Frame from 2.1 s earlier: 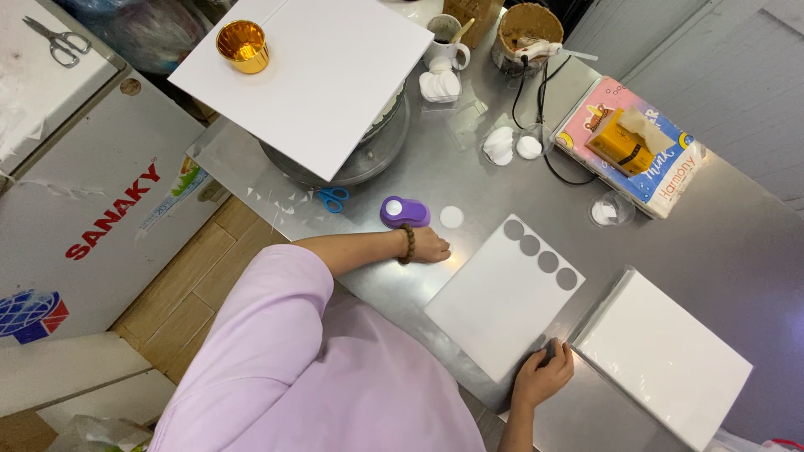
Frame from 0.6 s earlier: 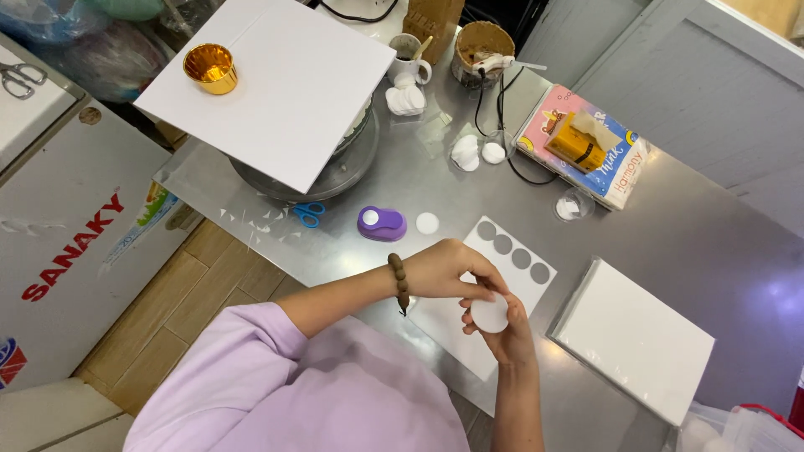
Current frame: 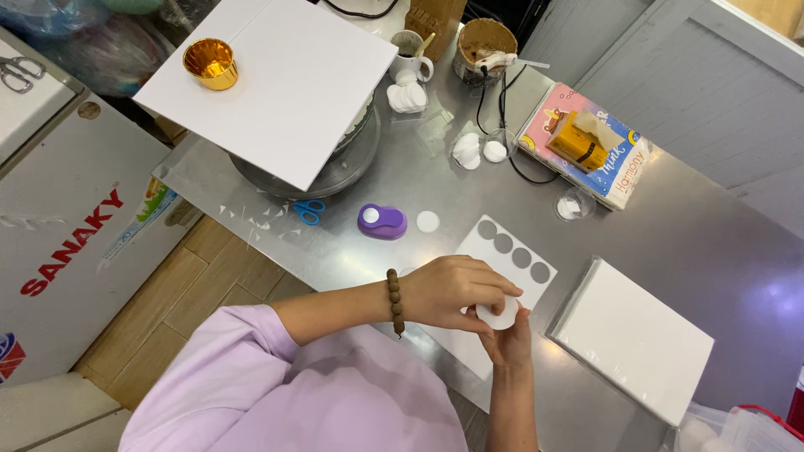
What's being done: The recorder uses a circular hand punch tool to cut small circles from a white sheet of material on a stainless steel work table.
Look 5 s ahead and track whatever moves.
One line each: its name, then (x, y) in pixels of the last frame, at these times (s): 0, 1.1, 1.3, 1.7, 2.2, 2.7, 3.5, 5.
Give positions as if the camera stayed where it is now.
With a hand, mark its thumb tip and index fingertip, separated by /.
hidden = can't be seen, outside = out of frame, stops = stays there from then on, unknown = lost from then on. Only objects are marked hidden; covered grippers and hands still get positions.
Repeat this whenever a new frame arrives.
white sheets with punched holes: (484, 291) (484, 291) (484, 291) (484, 291) (484, 291) (490, 286) (517, 302) (509, 334)
large white cut-out circle: (498, 313) (467, 300) (471, 290) (479, 266) (409, 282) stops
small white cut-out pieces: hidden hidden hidden hidden (471, 134) (499, 212) stops
left hand: (487, 329)/(489, 313) (482, 287)/(490, 268) (480, 274)/(484, 254) (488, 244)/(485, 240) (479, 154)/(477, 154) (473, 246)/(472, 237) (492, 248)/(495, 228) (527, 293)/(549, 292)
right hand: (530, 310)/(487, 292) (478, 294)/(477, 294) (470, 290)/(473, 282) (488, 255)/(483, 258) (509, 278)/(508, 273) (531, 316)/(542, 315) (546, 321)/(556, 307) (562, 332)/(578, 306)

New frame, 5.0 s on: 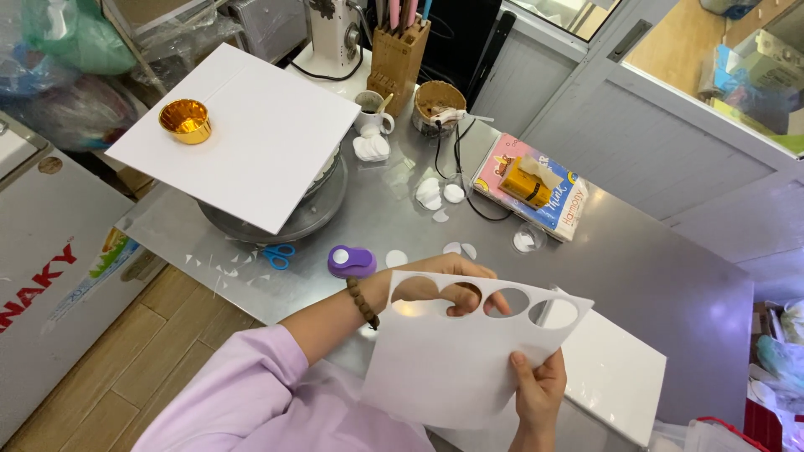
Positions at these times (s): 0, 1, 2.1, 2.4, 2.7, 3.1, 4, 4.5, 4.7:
white sheets with punched holes: (465, 349) (466, 339) (489, 307) (506, 297) (485, 302) (453, 321) (466, 322) (500, 280) (518, 283)
left hand: (479, 312)/(499, 311) (493, 301)/(519, 291) (447, 222)/(455, 227) (451, 250)/(461, 202) (452, 267)/(463, 247) (483, 308)/(493, 307) (502, 299)/(507, 296) (464, 275)/(471, 264) (476, 266)/(478, 259)
right hand: (520, 354)/(532, 329) (517, 351)/(527, 329) (524, 342)/(546, 321) (538, 335)/(558, 322) (569, 347)/(624, 339) (496, 375)/(502, 294) (500, 327)/(503, 324) (524, 344)/(524, 323) (532, 310)/(534, 293)

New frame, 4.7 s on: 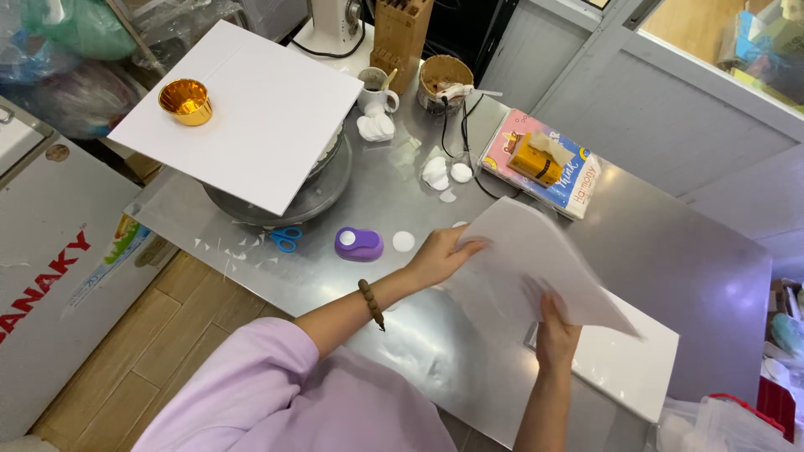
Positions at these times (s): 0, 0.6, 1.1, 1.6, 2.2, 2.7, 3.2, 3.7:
white sheets with punched holes: (528, 270) (503, 268) (492, 286) (511, 285) (526, 274) (503, 286) (507, 271) (493, 283)
left hand: (485, 252)/(487, 245) (463, 263)/(463, 250) (478, 258)/(486, 252) (469, 252)/(459, 225) (476, 259)/(479, 246) (456, 265)/(458, 258) (459, 265)/(460, 261) (456, 249)/(455, 249)
right hand: (542, 298)/(544, 280) (503, 290)/(503, 282) (543, 320)/(622, 282) (526, 325)/(528, 323) (528, 299)/(531, 290) (505, 303)/(503, 296) (505, 299)/(501, 296) (519, 323)/(520, 311)

